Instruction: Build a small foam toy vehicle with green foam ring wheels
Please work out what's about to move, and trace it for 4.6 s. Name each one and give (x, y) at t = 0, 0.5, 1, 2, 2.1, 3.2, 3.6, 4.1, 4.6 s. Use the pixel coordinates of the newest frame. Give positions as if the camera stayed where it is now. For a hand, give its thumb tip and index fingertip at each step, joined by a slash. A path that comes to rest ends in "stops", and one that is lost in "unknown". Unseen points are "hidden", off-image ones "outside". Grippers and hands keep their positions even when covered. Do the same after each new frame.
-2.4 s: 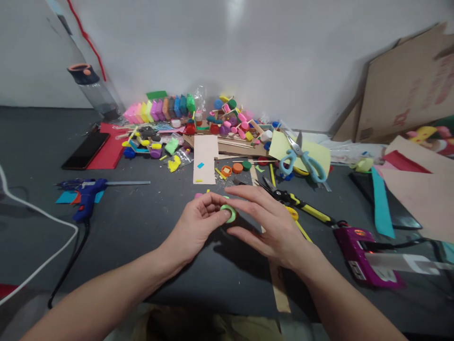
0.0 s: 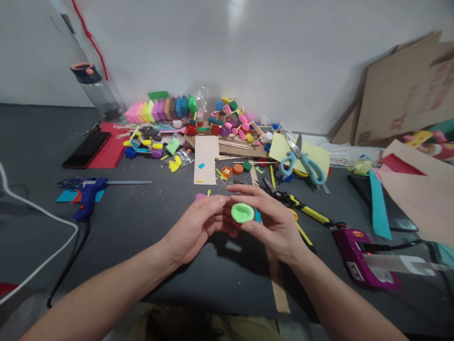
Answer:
light green foam clay ring: (243, 213) (234, 220) (234, 219) (227, 208) (224, 206) (176, 190) (179, 197) (184, 200) (191, 202)
left hand: (231, 197)/(244, 210) (241, 216)/(238, 224) (239, 217)/(238, 226) (234, 208)/(237, 208) (233, 204)/(235, 205) (177, 190)/(178, 189) (180, 194)/(182, 196) (189, 197)/(189, 199) (194, 199)/(196, 200)
right hand: (238, 226)/(229, 201) (229, 235)/(221, 205) (229, 232)/(222, 207) (249, 205)/(243, 191) (252, 200)/(246, 188) (181, 187)/(188, 190) (184, 186)/(190, 195) (217, 200)/(217, 191) (207, 204)/(211, 201)

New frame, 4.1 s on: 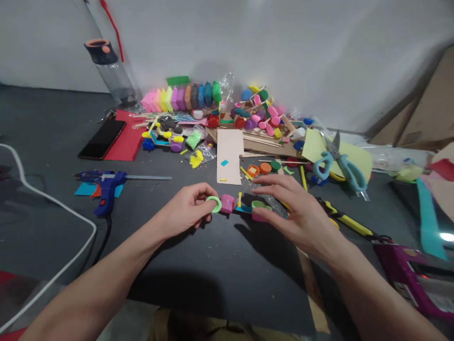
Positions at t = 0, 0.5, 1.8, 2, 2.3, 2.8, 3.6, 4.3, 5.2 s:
light green foam clay ring: (214, 204) (221, 207) (225, 216) (226, 217) (226, 218) (225, 219) (204, 200) stops
short yellow stick: (245, 173) (245, 173) (245, 173) (245, 173) (245, 173) (245, 173) (245, 173) (246, 172) (265, 169)
left hand: (220, 201)/(218, 203) (226, 204)/(226, 204) (228, 213)/(228, 217) (230, 214)/(229, 218) (231, 215)/(232, 218) (231, 216)/(231, 221) (204, 194)/(207, 199) (206, 196)/(205, 196) (203, 185)/(204, 181)
right hand: (254, 207)/(253, 196) (236, 208)/(240, 206) (233, 217)/(236, 208) (231, 219)/(236, 204) (229, 219)/(235, 208) (228, 221)/(232, 208) (285, 172)/(278, 174) (247, 175)/(250, 169) (272, 168)/(264, 170)

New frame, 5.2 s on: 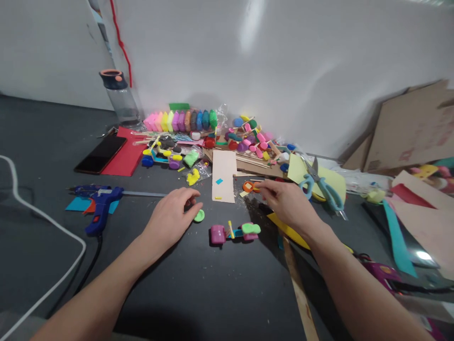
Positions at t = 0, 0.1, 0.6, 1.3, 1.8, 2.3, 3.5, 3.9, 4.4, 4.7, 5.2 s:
clear bag of yellow clay: (196, 175) (196, 175) (196, 175) (196, 175) (196, 175) (196, 175) (196, 175) (194, 176) (207, 171) (231, 174) (247, 178)
left hand: (199, 202)/(199, 198) (199, 202)/(199, 198) (199, 201)/(198, 196) (200, 210)/(199, 214) (210, 211)/(212, 210) (213, 208)/(212, 211) (212, 204)/(209, 209) (206, 208)/(206, 211) (199, 215)/(202, 218) (191, 203)/(192, 194) (203, 224)/(203, 208)
right hand: (261, 188)/(254, 189) (265, 190)/(257, 190) (257, 188)/(249, 188) (257, 194)/(253, 191) (258, 196)/(252, 194) (285, 186)/(281, 190) (210, 176)/(211, 170) (201, 171)/(202, 165) (221, 166)/(223, 173) (249, 171)/(253, 178) (269, 174)/(271, 182)

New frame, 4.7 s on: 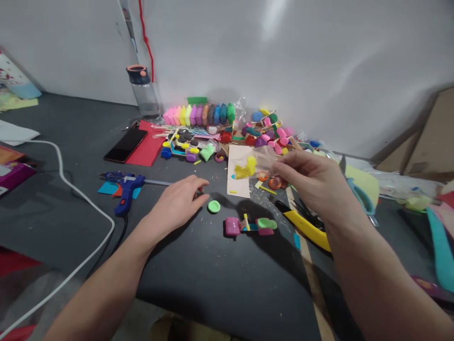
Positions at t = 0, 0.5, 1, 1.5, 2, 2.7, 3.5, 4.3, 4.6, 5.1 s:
light green foam clay ring: (214, 207) (214, 207) (215, 206) (215, 206) (213, 207) (236, 218) (299, 242) (360, 303) (325, 287) (288, 256)
clear bag of yellow clay: (251, 167) (268, 171) (267, 173) (265, 174) (253, 181) hidden hidden (279, 203) stops
left hand: (207, 194)/(208, 186) (218, 216)/(219, 200) (216, 208)/(221, 206) (219, 210)/(221, 206) (217, 211)/(217, 206) (237, 231)/(240, 191) (212, 177)/(278, 156) (219, 309)/(306, 220) outside/(257, 238) (193, 217)/(254, 175)
right hand: (271, 164)/(273, 173) (293, 168)/(294, 176) (291, 171)/(293, 181) (287, 173)/(290, 181) (267, 174)/(271, 184) (233, 230)/(221, 205) (308, 314)/(296, 170) unknown

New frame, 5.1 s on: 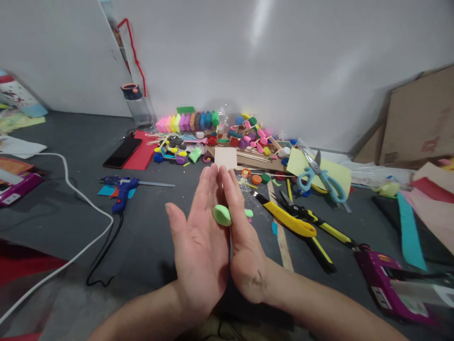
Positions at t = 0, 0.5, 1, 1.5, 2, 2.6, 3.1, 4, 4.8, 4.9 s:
light green foam clay ring: (222, 215) (222, 210) (221, 214) (224, 214) (220, 210) (223, 215) (225, 218) (216, 188) (225, 193) (227, 194)
left hand: (162, 196)/(213, 166) (181, 178)/(223, 165) (197, 177)/(231, 177) (205, 173)/(242, 181) (204, 176)/(234, 177) (216, 197)/(234, 177) (212, 184)/(240, 182) (185, 157)/(223, 155) (198, 162)/(237, 154) (200, 164)/(241, 156)
right hand: (237, 270)/(228, 175) (214, 260)/(212, 170) (209, 240)/(213, 206) (208, 230)/(213, 205) (225, 206)/(224, 203) (232, 209)/(229, 212) (231, 209)/(223, 210) (210, 214)/(214, 167) (211, 211)/(223, 159) (211, 211)/(224, 158)

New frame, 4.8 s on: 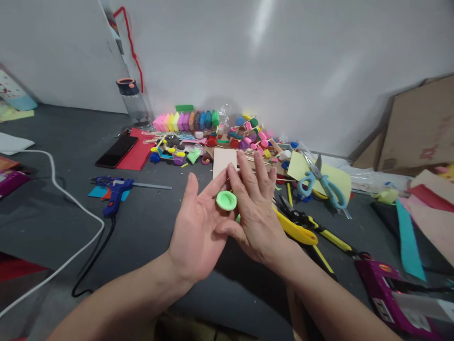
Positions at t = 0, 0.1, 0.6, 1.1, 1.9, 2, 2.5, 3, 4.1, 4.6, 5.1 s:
light green foam clay ring: (226, 201) (228, 201) (223, 201) (221, 197) (227, 195) (222, 197) (224, 207) (228, 205) (200, 195) hidden hidden
clear bag of yellow clay: (233, 191) (233, 191) (233, 191) (233, 191) (233, 191) (233, 191) (233, 191) hidden (234, 192) (253, 188) (252, 198)
left hand: (198, 166)/(239, 158) (200, 168)/(244, 160) (190, 168)/(235, 160) (192, 164)/(234, 159) (220, 182)/(240, 179) (217, 179)/(236, 181) (220, 178)/(241, 184) (241, 191)/(245, 192) (195, 179)/(195, 177) (206, 183)/(210, 176) (244, 197)/(239, 193)
right hand: (210, 220)/(225, 163) (211, 219)/(226, 162) (207, 220)/(227, 162) (213, 212)/(221, 165) (217, 200)/(226, 188) (214, 206)/(221, 189) (227, 198)/(225, 202) (232, 191)/(225, 191) (232, 187)/(233, 185) (260, 181)/(258, 183) (270, 194)/(265, 190)

